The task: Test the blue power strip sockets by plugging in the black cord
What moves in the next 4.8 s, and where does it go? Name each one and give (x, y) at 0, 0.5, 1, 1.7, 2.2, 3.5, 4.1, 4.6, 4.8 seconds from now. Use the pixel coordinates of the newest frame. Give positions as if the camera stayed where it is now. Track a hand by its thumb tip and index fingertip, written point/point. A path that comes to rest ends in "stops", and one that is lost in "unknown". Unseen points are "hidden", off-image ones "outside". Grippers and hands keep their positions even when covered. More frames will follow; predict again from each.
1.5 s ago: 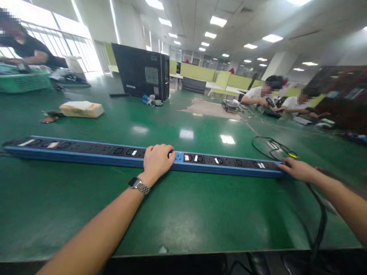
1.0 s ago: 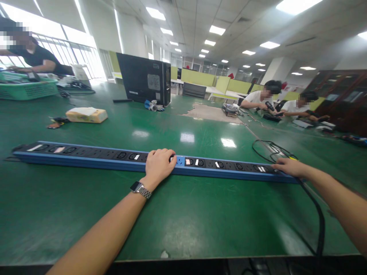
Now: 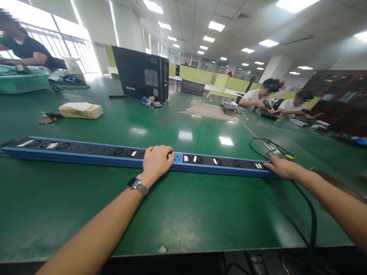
black power cord with plug: (313, 210) (305, 199) (291, 202) (284, 201) (244, 196) hidden (232, 194) (232, 193) (230, 191)
left hand: (174, 152)/(173, 153) (174, 153)/(173, 153) (174, 153)/(173, 153) (174, 153)/(173, 153) (174, 153)/(173, 153) (174, 153)/(173, 153) (186, 159)/(187, 157) (220, 167)/(219, 158) (221, 166)/(219, 160)
right hand: (264, 162)/(270, 166) (255, 154)/(261, 157) (241, 157)/(247, 162) (239, 153)/(248, 154) (201, 155)/(213, 161) unknown

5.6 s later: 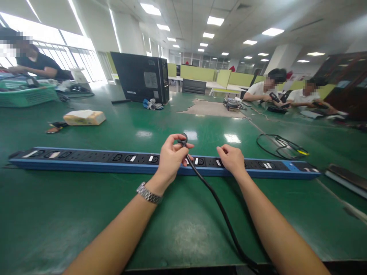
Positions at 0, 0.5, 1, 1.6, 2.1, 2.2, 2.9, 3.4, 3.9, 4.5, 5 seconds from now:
black power cord with plug: (218, 201) (185, 212) (191, 213) (195, 213) (191, 204) (174, 209) (170, 217) (168, 220) (171, 209) (181, 200) (185, 199)
left hand: (191, 148)/(185, 137) (162, 147)/(162, 135) (175, 161)/(178, 155) (180, 165)/(181, 157) (145, 145)/(146, 136) (136, 148)/(137, 141) (141, 159)/(143, 152) (142, 162)/(145, 154) (161, 153)/(163, 146) (176, 159)/(178, 155) (180, 161)/(180, 157)

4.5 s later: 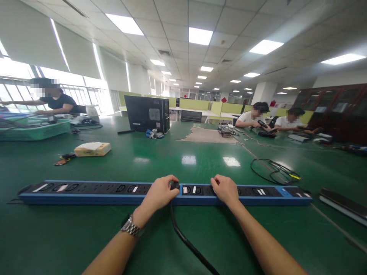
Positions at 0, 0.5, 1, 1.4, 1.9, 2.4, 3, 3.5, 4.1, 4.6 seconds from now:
black power cord with plug: (181, 235) (185, 233) (185, 228) (189, 227) (252, 221) (248, 222) (245, 227) (237, 241) (254, 228) (300, 233)
left hand: (176, 189)/(178, 184) (179, 190)/(180, 186) (169, 182)/(170, 183) (170, 183)/(170, 186) stops
right hand: (213, 178)/(215, 186) (213, 179)/(215, 187) (195, 179)/(200, 190) (170, 190)/(175, 205) (213, 178)/(217, 188) (212, 183)/(219, 188) (208, 185)/(214, 187) (208, 185)/(213, 190) (219, 168)/(226, 182) (250, 185)/(259, 197)

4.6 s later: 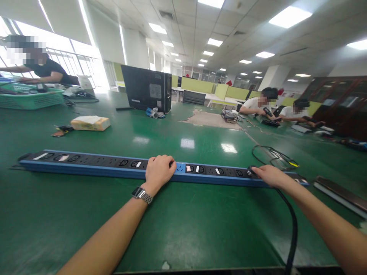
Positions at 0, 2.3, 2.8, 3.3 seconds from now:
black power cord with plug: (292, 212) (343, 246) (342, 250) (348, 241)
right hand: (251, 168)/(258, 180) (280, 169)/(291, 178) (284, 172)/(291, 180) (281, 170)/(291, 181)

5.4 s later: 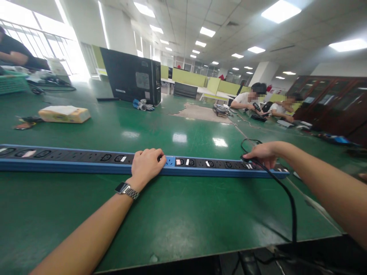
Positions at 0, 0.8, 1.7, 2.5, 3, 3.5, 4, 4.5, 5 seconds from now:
black power cord with plug: (291, 199) hidden (281, 202) (275, 209) (285, 201) (318, 213) (315, 215) (315, 221) (317, 225)

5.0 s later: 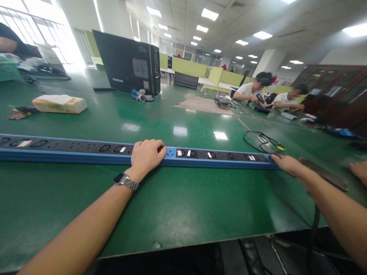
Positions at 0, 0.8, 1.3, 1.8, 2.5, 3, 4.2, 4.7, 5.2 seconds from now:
black power cord with plug: (317, 215) (323, 202) (314, 204) (311, 214) (310, 220) (313, 206) (288, 210) (287, 222) (252, 193)
right hand: (271, 155)/(276, 162) (269, 145)/(281, 151) (262, 150)/(270, 158) (263, 154)/(271, 160) (265, 155)/(270, 163) (267, 149)/(272, 159) (239, 153)/(247, 161) (241, 154)/(247, 165) (206, 149)/(215, 160)

